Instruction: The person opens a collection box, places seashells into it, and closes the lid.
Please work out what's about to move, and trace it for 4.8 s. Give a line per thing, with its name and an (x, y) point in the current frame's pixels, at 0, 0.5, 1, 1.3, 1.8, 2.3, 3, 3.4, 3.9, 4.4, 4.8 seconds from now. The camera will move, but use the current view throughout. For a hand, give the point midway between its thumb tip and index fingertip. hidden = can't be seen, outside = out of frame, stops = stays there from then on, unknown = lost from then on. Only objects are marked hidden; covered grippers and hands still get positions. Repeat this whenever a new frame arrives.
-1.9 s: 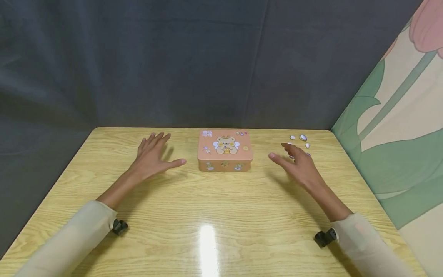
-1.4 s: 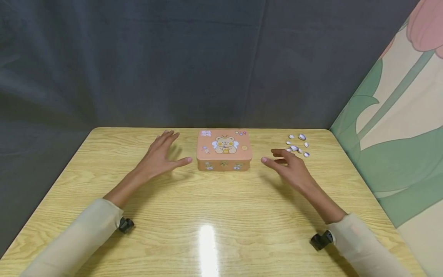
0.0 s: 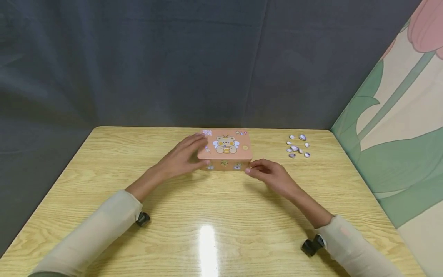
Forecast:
right hand: (253, 168) (244, 173) (236, 174) (233, 174) (234, 174) (235, 175) (258, 157) (259, 150) (260, 144) (263, 136) (264, 131)

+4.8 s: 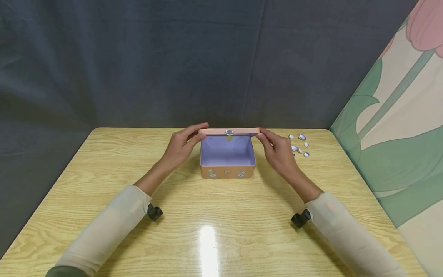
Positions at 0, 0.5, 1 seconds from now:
left hand: (211, 130) (210, 120) (204, 115)
right hand: (263, 132) (263, 126) (261, 121)

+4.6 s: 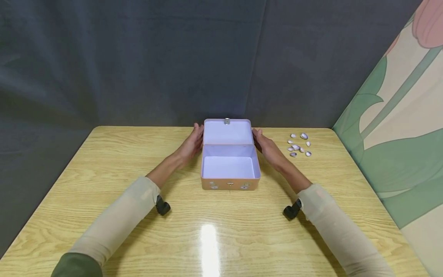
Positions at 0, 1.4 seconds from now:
left hand: (205, 124) (206, 144)
right hand: (261, 129) (293, 144)

